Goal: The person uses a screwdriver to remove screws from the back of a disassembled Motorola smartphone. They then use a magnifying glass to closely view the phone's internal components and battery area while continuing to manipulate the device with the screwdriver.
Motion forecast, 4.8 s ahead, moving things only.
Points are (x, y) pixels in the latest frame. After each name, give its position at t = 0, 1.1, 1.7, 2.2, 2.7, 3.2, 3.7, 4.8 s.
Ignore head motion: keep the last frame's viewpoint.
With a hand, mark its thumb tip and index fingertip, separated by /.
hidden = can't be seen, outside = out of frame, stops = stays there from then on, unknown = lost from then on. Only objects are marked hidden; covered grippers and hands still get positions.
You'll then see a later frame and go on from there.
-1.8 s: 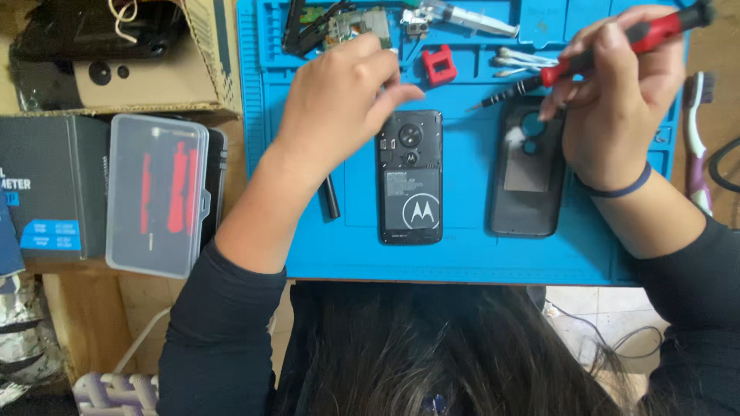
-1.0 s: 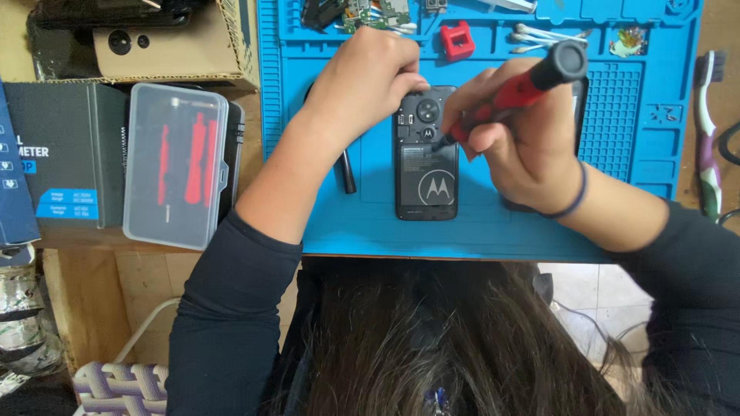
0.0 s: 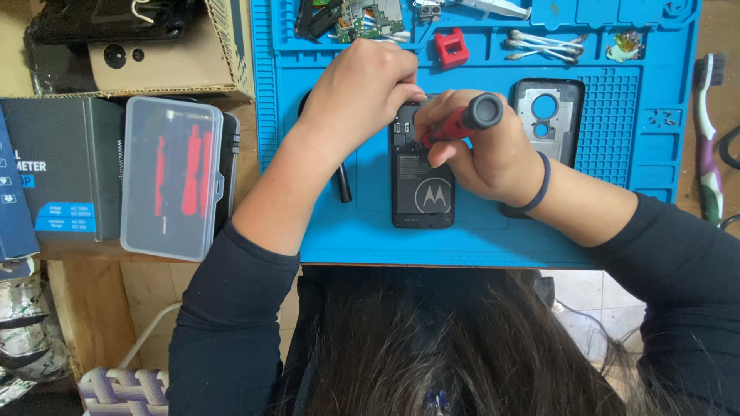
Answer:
red and black screwdriver: (456, 125) hidden hidden hidden (428, 119) hidden hidden hidden
left hand: (424, 90)/(401, 95) (448, 122)/(480, 97) (433, 107)/(478, 96) (434, 94)/(470, 85) (427, 100)/(469, 62) (438, 83)/(481, 77) (444, 106)/(485, 93) (441, 109)/(479, 93)
right hand: (434, 161)/(432, 128) (431, 141)/(435, 112) (438, 130)/(433, 122) (442, 113)/(443, 104) (431, 109)/(413, 130) (437, 116)/(426, 133) (452, 107)/(444, 143) (427, 115)/(430, 122)

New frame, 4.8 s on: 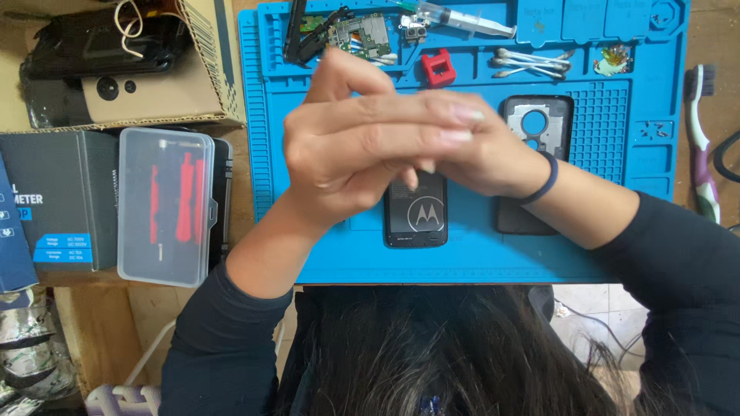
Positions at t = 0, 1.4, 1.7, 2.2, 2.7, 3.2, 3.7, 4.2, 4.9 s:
red and black screwdriver: hidden hidden hidden (419, 159) (420, 160) (418, 157) (418, 158) (444, 116) (459, 120)
black magnifying glass: (333, 217) (333, 217) (333, 217) (333, 217) (333, 217) (333, 217) (333, 217) (333, 217) (320, 155)
left hand: (417, 153)/(456, 134) (429, 161)/(453, 149) (423, 151)/(448, 144) (359, 218)/(452, 139) (340, 223)/(462, 143) (330, 222)/(450, 134) (352, 219)/(450, 138) (417, 187)/(460, 63) (333, 175)/(304, 201)
right hand: (413, 144)/(417, 149) (401, 179)/(417, 151) (426, 169)/(417, 137) (431, 184)/(412, 146) (421, 184)/(443, 101) (423, 166)/(428, 124) (426, 147)/(425, 81) (438, 139)/(439, 91) (448, 132)/(447, 89)

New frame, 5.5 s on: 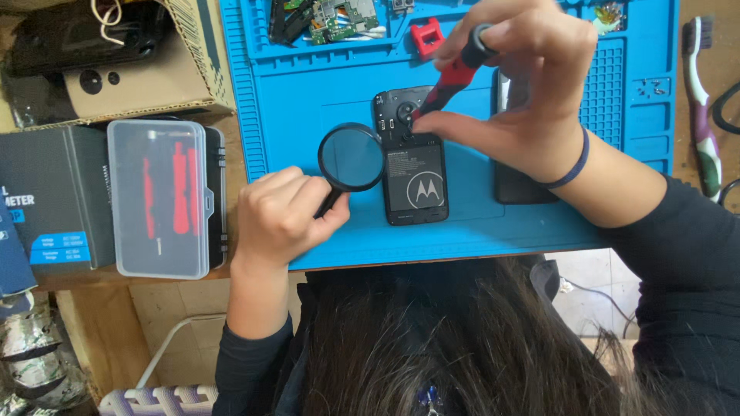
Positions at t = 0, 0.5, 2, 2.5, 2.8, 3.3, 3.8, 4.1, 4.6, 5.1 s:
red and black screwdriver: (451, 81) (421, 93) (413, 80) (416, 101) (420, 102) (423, 94) (439, 66) (440, 69) (449, 64) (477, 38)
black magnifying glass: (347, 165) (406, 185) (398, 189) (402, 187) (400, 186) (398, 184) (397, 183) (395, 183) (398, 180) (419, 169)
left hand: (344, 185)/(315, 207) (383, 206)/(373, 186) (374, 205)/(360, 186) (379, 203)/(365, 180) (378, 202)/(363, 180) (377, 200)/(363, 180) (375, 201)/(361, 182) (376, 200)/(360, 182) (380, 197)/(363, 178) (397, 178)/(375, 166)
right hand: (419, 124)/(498, 46) (445, 96)/(459, 68) (394, 102)/(431, 46) (386, 149)/(439, 83) (407, 123)/(443, 78) (429, 112)/(452, 65) (430, 70)/(490, 15) (448, 46)/outside (456, 32)/outside (490, 3)/outside

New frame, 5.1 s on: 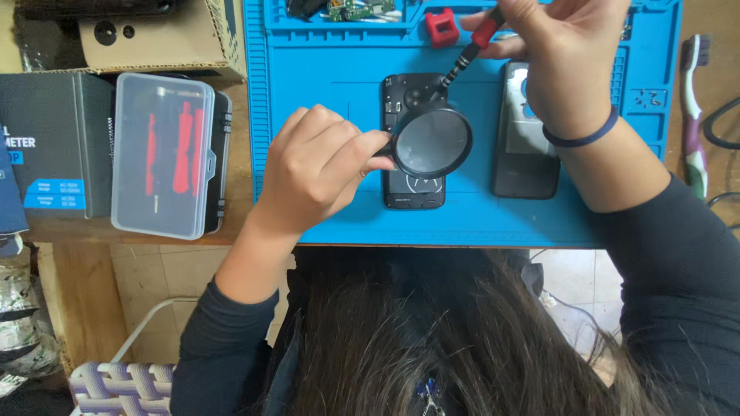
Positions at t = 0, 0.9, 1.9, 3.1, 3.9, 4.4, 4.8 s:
red and black screwdriver: (488, 28) outside outside outside outside (434, 58) (409, 65)
black magnifying glass: (422, 142) (437, 121) (461, 65) (455, 58) (435, 63) (369, 149) (376, 154)
left hand: (399, 154)/(380, 138) (408, 136)/(387, 117) (429, 68)/(423, 57) (425, 58)/(416, 51) (404, 65)/(392, 61) (345, 152)/(336, 146) (355, 159)/(343, 150)
right hand: outside outside outside outside outside (428, 84)/(465, 20) (414, 80)/(438, 27)

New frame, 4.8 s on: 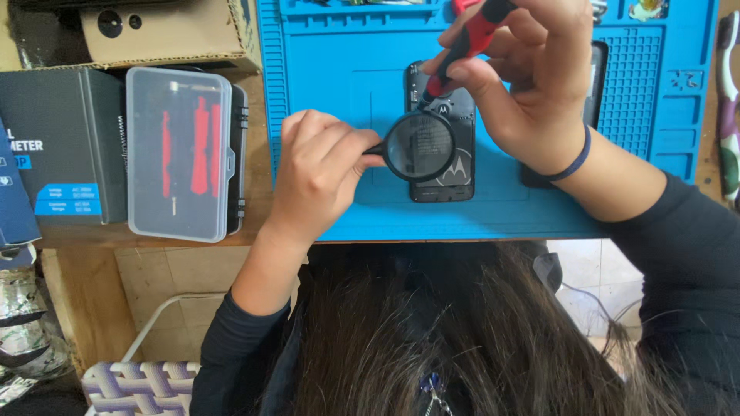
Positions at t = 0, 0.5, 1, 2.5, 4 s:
red and black screwdriver: (462, 49) (476, 41) (469, 33) (453, 60) (459, 64)
black magnifying glass: (409, 147) (414, 148) (416, 146) (419, 147) (434, 164)
left hand: (387, 152)/(374, 143) (390, 154)/(380, 144) (393, 151)/(381, 144) (394, 152)/(387, 140) (406, 165)/(393, 156)
right hand: (462, 65)/(507, 3) (468, 67)/outside (446, 68)/outside (451, 55)/(461, 17) (454, 76)/(471, 42)

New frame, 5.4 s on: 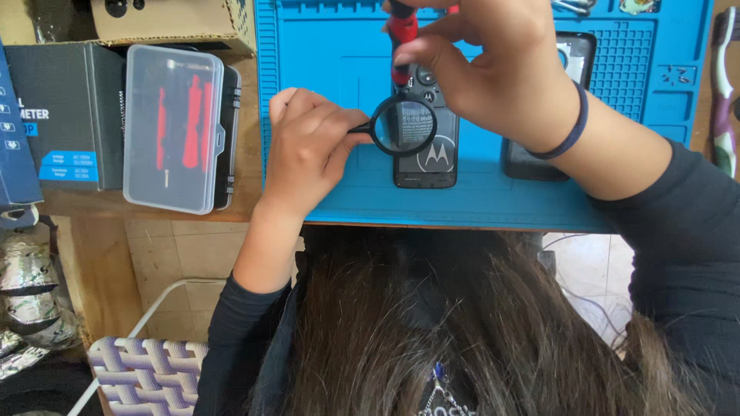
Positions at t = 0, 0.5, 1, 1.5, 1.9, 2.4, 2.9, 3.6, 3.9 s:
right hand: (400, 37)/(406, 10) (394, 65)/(400, 16) (388, 65)/(397, 11) (383, 87)/(397, 8) (385, 86)/(397, 9) (384, 78)/(399, 9) (395, 82)/(389, 3) (395, 78)/(390, 3) (416, 27)/outside

